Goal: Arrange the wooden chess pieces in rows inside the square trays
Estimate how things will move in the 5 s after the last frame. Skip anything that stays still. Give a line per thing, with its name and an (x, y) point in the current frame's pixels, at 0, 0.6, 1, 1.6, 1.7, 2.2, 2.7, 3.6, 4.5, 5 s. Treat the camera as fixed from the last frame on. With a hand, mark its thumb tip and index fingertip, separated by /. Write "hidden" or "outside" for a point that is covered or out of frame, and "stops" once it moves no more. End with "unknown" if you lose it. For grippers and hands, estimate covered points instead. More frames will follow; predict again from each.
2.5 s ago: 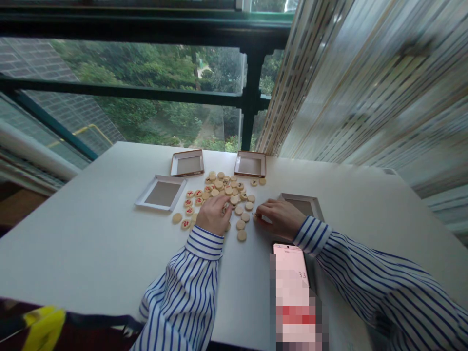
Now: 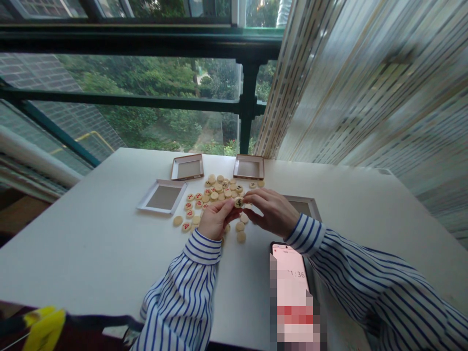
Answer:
wooden chess disc with black character: (238, 202) (243, 205) (256, 192) stops
wooden chess disc with red character: hidden hidden (219, 241) (219, 241) (219, 241) (220, 240) (221, 240) (211, 234) (219, 238) (233, 239)
left hand: (236, 201)/(238, 201) (236, 201)/(241, 203) (219, 197)/(218, 194) (208, 217)/(209, 210) (209, 222)/(210, 214) (219, 235)/(221, 227) (223, 244)/(220, 235) (212, 239)/(208, 229) (215, 235)/(216, 232) (228, 236)/(230, 233)
right hand: (246, 211)/(243, 204) (247, 210)/(244, 207) (257, 195)/(257, 193) (256, 196)/(258, 195) (256, 197)/(257, 197) (256, 198)/(256, 197) (247, 215)/(246, 213) (245, 225)/(242, 223) (237, 236)/(230, 229) (240, 246)/(233, 234)

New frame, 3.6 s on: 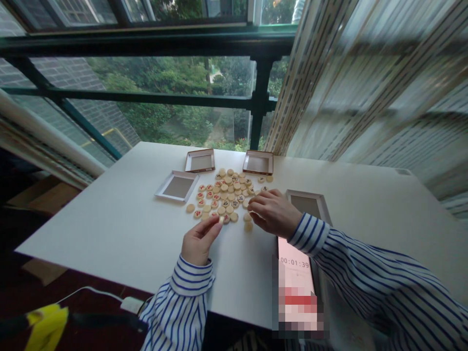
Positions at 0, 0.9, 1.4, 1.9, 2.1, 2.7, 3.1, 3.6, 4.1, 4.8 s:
wooden chess disc with red character: (221, 220) (228, 224) (241, 225) (262, 224) (266, 222) (286, 207) (291, 193) (295, 198) (296, 202) (297, 204)
left hand: (222, 224)/(218, 217) (224, 222)/(225, 219) (237, 222)/(239, 221) (259, 226)/(255, 221) (268, 225)/(264, 220) (287, 209)/(282, 205) (293, 194)/(287, 191) (294, 200)/(290, 197) (294, 205)/(289, 202) (293, 203)/(288, 203)
right hand: (253, 214)/(250, 213) (246, 223)/(239, 217) (248, 232)/(241, 221) (265, 231)/(260, 224) (273, 231)/(268, 223) (307, 211)/(300, 200) (320, 201)/(312, 194) (311, 199)/(303, 195) (302, 205)/(295, 202) (299, 209)/(291, 200)

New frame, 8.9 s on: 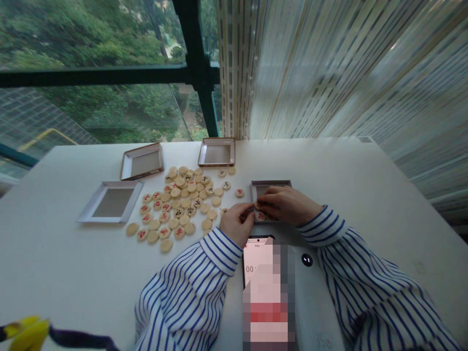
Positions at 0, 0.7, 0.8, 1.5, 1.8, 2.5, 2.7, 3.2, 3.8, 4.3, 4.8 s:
left hand: (252, 214)/(256, 205) (252, 214)/(256, 205) (252, 214)/(256, 205) (252, 214)/(256, 205) (253, 214)/(256, 205) (253, 214)/(256, 205) (253, 214)/(256, 205) (252, 214)/(256, 206) (250, 210)/(252, 203) (247, 208)/(248, 201) (232, 237)/(234, 228)
right hand: (261, 207)/(258, 205) (262, 208)/(259, 207) (262, 208)/(260, 206) (262, 207)/(259, 206) (262, 208)/(258, 206) (262, 208)/(259, 206) (262, 208)/(258, 206) (261, 208)/(259, 205) (273, 195)/(270, 196) (276, 201)/(272, 200) (286, 224)/(279, 220)

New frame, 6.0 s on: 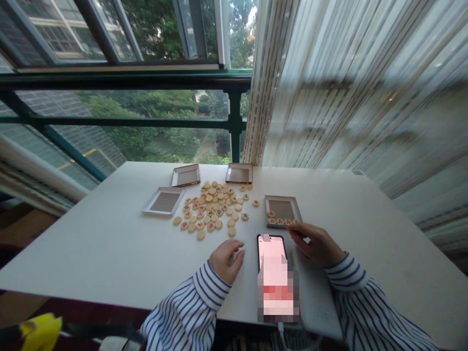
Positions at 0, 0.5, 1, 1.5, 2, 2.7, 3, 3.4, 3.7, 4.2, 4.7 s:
left hand: (242, 251)/(245, 246) (224, 251)/(227, 245) (214, 250)/(216, 245) (201, 247)/(203, 240) (191, 233)/(192, 226) (197, 230)/(200, 219) (199, 230)/(202, 220) (200, 230)/(202, 220) (200, 229)/(202, 220) (198, 226)/(198, 217) (198, 227)/(198, 216)
right hand: (293, 235)/(288, 232) (284, 231)/(278, 229) (273, 228)/(267, 227) (259, 231)/(254, 230) (236, 231)/(232, 230) (219, 226)/(217, 226) (219, 226)/(218, 227) (218, 226)/(218, 227) (218, 227)/(219, 228) (221, 226)/(219, 227) (224, 227)/(220, 226)

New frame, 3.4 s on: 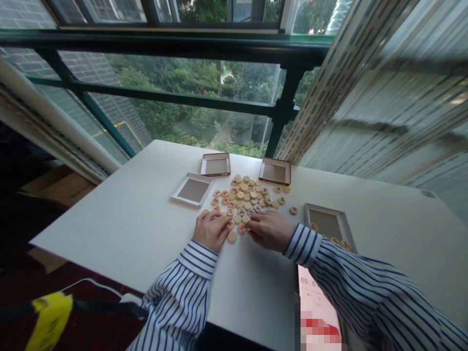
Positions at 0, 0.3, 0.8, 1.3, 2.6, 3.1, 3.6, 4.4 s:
wooden chess disc with red character: (230, 225) (230, 225) (230, 224) (232, 226) (276, 233) (294, 235) (309, 233) (328, 233)
left hand: (229, 229)/(232, 218) (229, 228)/(231, 218) (229, 226)/(229, 215) (231, 229)/(232, 216) (273, 236)/(274, 223) (288, 237)/(292, 225) (303, 237)/(307, 224) (321, 236)/(324, 225)
right hand: (252, 231)/(250, 231) (252, 232)/(251, 232) (256, 232)/(252, 231) (261, 235)/(255, 232) (304, 239)/(293, 232) (320, 237)/(309, 231) (329, 235)/(319, 229) (334, 233)/(325, 231)

